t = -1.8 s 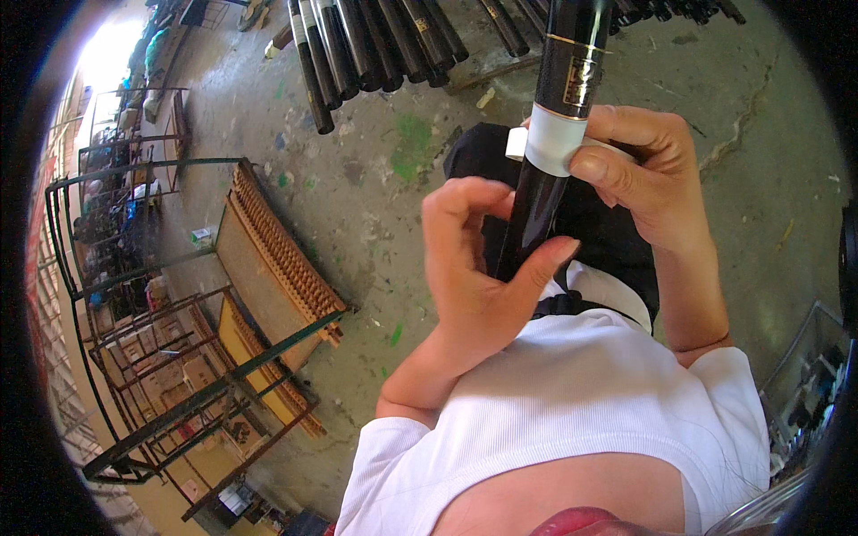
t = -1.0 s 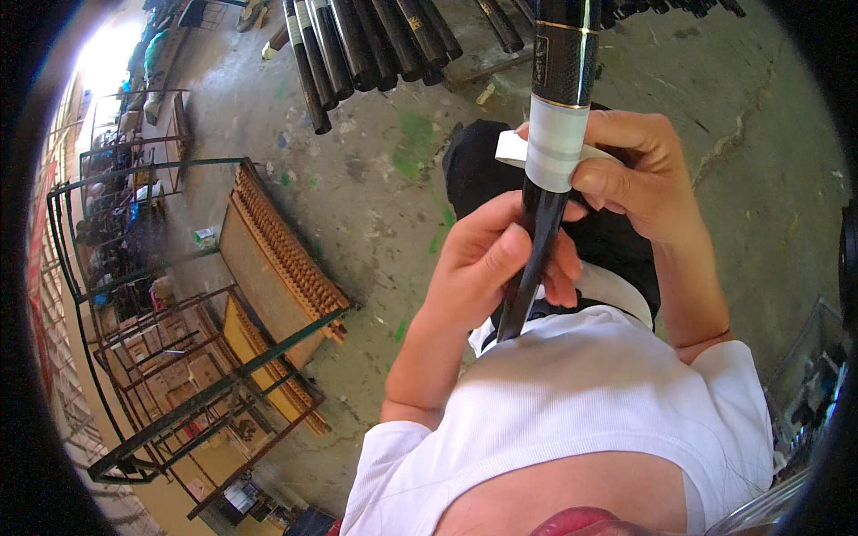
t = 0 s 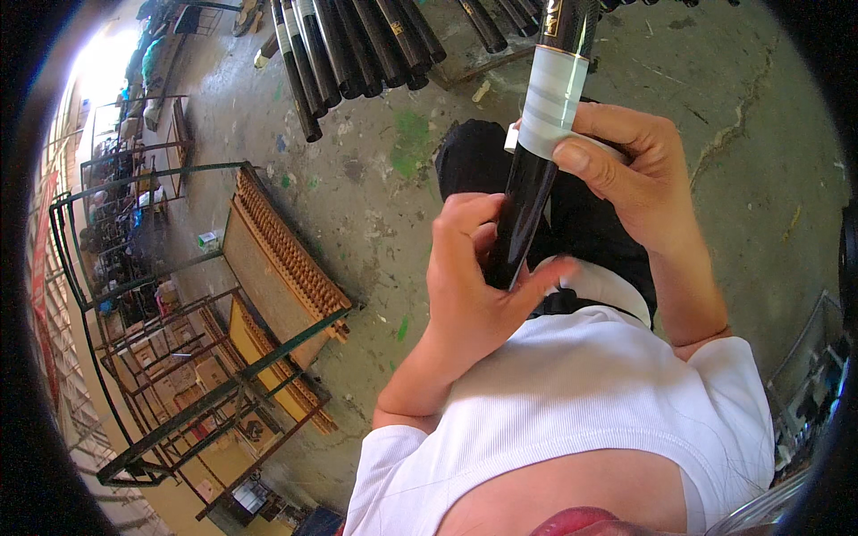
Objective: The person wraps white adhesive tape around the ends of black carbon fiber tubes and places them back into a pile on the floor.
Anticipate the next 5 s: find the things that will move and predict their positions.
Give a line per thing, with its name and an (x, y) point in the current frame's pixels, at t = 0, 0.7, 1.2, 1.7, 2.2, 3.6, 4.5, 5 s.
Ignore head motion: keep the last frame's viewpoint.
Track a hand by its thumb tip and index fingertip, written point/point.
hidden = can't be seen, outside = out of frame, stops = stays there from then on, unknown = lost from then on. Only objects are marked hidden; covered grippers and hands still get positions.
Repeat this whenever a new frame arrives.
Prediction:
black carbon fiber tube: (552, 103) (551, 91) (553, 84) (555, 78) (547, 87) (513, 127) (552, 84) (537, 62)
white tape roll: (563, 143) (559, 138) (571, 142) (577, 140) (561, 150) (563, 165) (597, 150) (584, 167)
left hand: (555, 261)/(502, 193) (550, 257)/(507, 195) (548, 249)/(494, 189) (551, 239)/(495, 204) (564, 248)/(510, 200) (518, 245)/(490, 202) (561, 261)/(507, 193) (450, 247)/(568, 193)
right hand: (557, 157)/(533, 133) (555, 154)/(538, 142) (559, 158)/(541, 137) (553, 151)/(539, 131) (560, 157)/(541, 137) (543, 165)/(547, 158) (564, 169)/(588, 174) (600, 100)/(577, 164)

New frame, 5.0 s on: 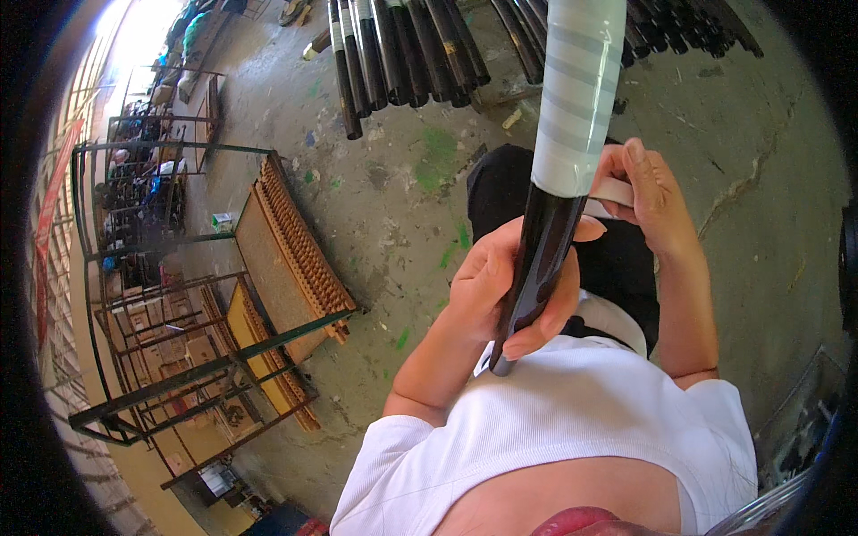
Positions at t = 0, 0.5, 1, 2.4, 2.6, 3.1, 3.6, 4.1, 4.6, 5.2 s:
black carbon fiber tube: (578, 96) outside outside outside stops
white tape roll: (603, 196) (586, 221) (585, 211) (583, 194) (584, 171) (575, 174) (558, 194) (568, 210) (616, 195) (574, 216)
left hand: (483, 242)/(588, 214) (433, 85)/(406, 57) (420, 25)/(383, 7) (317, 521)/(413, 528) outside (567, 199)/(537, 162) (536, 197)/(514, 183) (576, 240)/(543, 225) (399, 187)/(407, 176) (380, 255)/(352, 235)
right hand: (624, 137)/(597, 193) (601, 168)/(588, 199) (598, 167)/(589, 186) (604, 179)/(585, 170) (618, 167)/(587, 134) (604, 213)/(587, 132) (567, 202)/(572, 204) (570, 235)/(567, 231) (658, 195)/(644, 204) (587, 194)/(577, 201)

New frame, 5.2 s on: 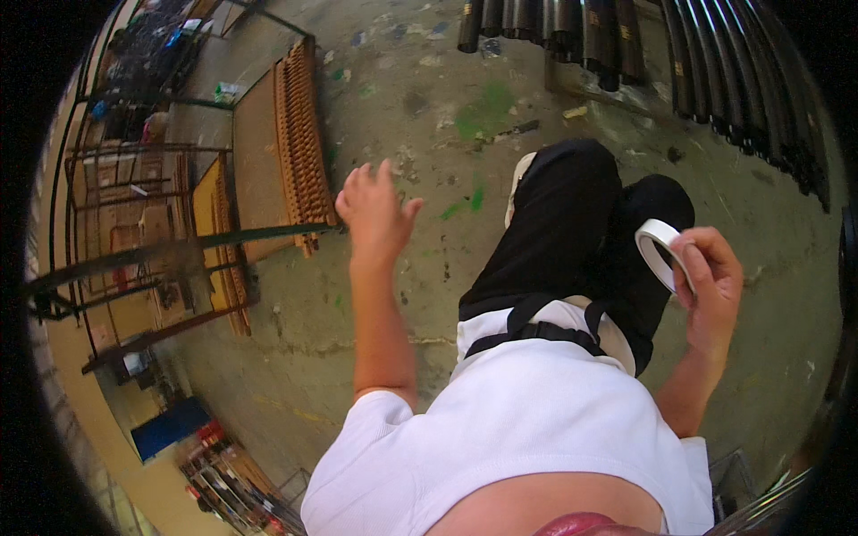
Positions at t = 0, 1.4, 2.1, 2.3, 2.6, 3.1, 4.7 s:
black carbon fiber tube: outside outside outside outside outside outside (760, 195)
white tape roll: (666, 256) (683, 239) (676, 242) (673, 241) (676, 239) (686, 256) (778, 249)
left hand: (421, 188)/(399, 154) (728, 190)/(738, 166) unknown
right hand: (688, 245)/(676, 245) (686, 247)/(680, 252) (681, 245)/(677, 250) (677, 245)/(673, 249) (681, 240)/(675, 243) (690, 253)/(684, 261) (764, 233)/(757, 240)

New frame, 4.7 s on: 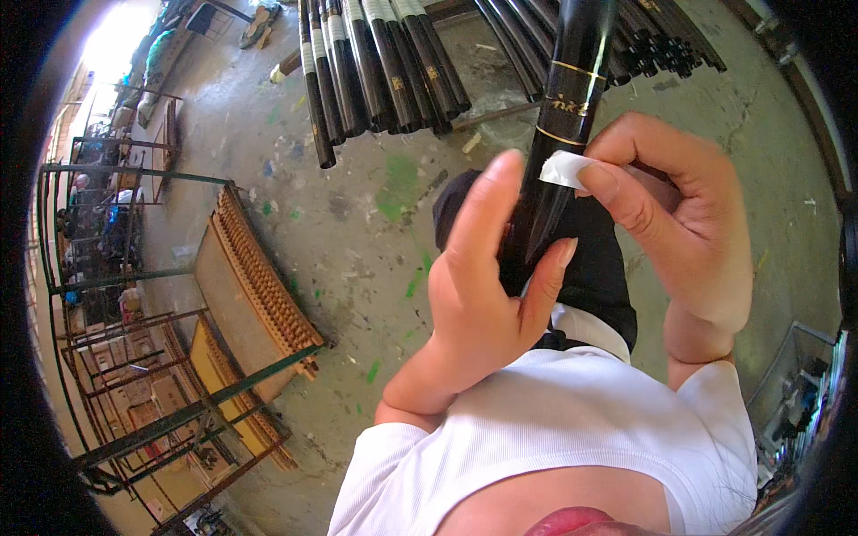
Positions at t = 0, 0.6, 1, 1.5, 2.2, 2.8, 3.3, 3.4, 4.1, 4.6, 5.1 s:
black carbon fiber tube: (558, 154) (572, 175) (572, 173) (572, 170) (506, 171) (508, 180) (499, 184) (509, 181) (506, 188) (519, 197) (538, 206)
white tape roll: (623, 181) (655, 207) (655, 204) (658, 203) (668, 223) (656, 230) (648, 245) (649, 238) (622, 228) (606, 232) (576, 223)
left hand: (559, 240)/(508, 162) (567, 244)/(566, 182) (567, 246)/(567, 182) (566, 246)/(563, 174) (541, 261)/(488, 221) (511, 273)/(496, 209) (510, 274)/(490, 228) (503, 272)/(499, 229) (501, 270)/(501, 220) (505, 280)/(499, 212) (518, 287)/(510, 213)
right hand: (590, 183)/(598, 189) (614, 203)/(622, 217) (615, 204)/(622, 217) (616, 203)/(625, 219) (665, 211)/(672, 217) (653, 223)/(668, 231) (652, 230)/(674, 248) (644, 217)/(668, 240) (610, 214)/(635, 229) (591, 218)/(617, 231) (553, 207)/(548, 198)

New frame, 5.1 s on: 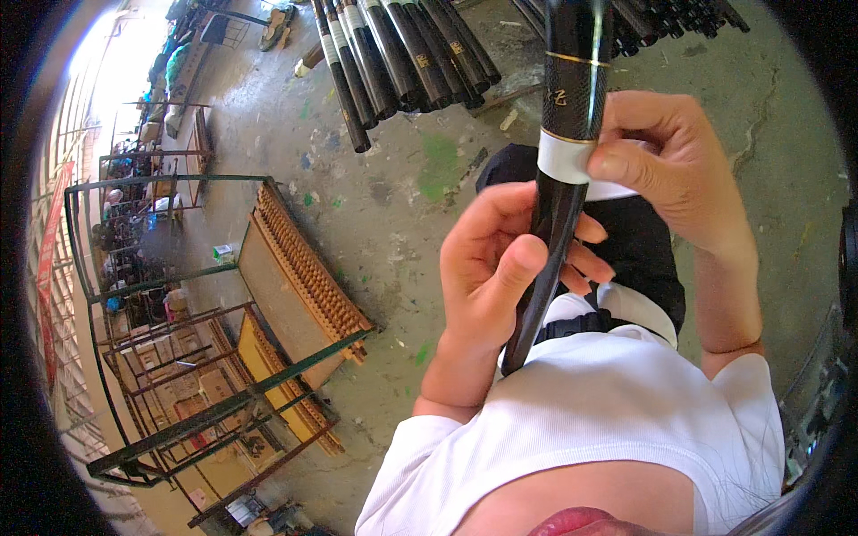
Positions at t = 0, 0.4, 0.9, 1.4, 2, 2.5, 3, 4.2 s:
black carbon fiber tube: (566, 158) (583, 150) (569, 142) (558, 152) (559, 149) (570, 154) (569, 156) (578, 124)
white tape roll: (610, 180) (577, 163) (570, 162) (568, 166) (572, 171) (578, 177) (590, 182) (592, 179)
left hand: (554, 247)/(543, 175) (567, 248)/(542, 179) (552, 237)/(523, 180) (558, 247)/(518, 186) (551, 243)/(527, 194) (582, 247)/(544, 200) (581, 263)/(579, 223) (586, 257)/(564, 215)
right hand: (584, 163)/(580, 157) (594, 164)/(579, 151) (592, 164)/(567, 132) (583, 182)/(561, 146) (578, 190)/(558, 150) (585, 193)/(566, 155) (588, 203)/(570, 163) (598, 197)/(566, 166)

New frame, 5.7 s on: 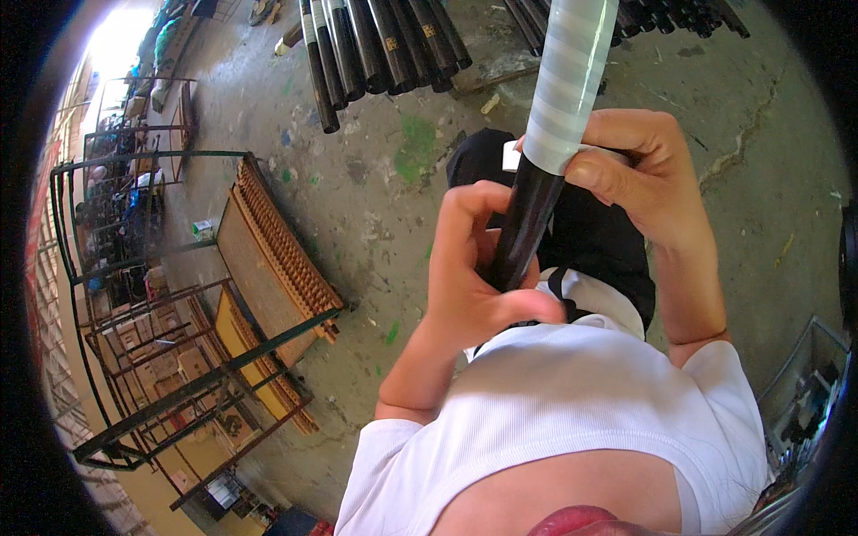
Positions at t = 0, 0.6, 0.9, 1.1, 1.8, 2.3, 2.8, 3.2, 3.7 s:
black carbon fiber tube: (567, 83) (557, 75) (612, 110) (572, 84) (503, 66) (541, 49) outside outside outside
white tape roll: (563, 158) (573, 144) (552, 186) (564, 158) (582, 124) (542, 136) (576, 181) (571, 176) (569, 175)
left hand: (537, 260)/(524, 190) (560, 245)/(488, 190) (506, 262)/(556, 236) (552, 263)/(530, 198) (524, 233)/(500, 185) (468, 168)/(568, 180) (391, 59)/(368, 43) (348, 30)/(324, 33) (349, 19)/(322, 25)
right hand: (567, 170)/(547, 147) (561, 169)/(542, 132) (578, 241)/(536, 165) (551, 197)/(536, 153) (595, 107)/(555, 93) (568, 94)/(545, 117) (587, 153)/(575, 156) (582, 148)/(569, 152) (581, 147)/(566, 150)

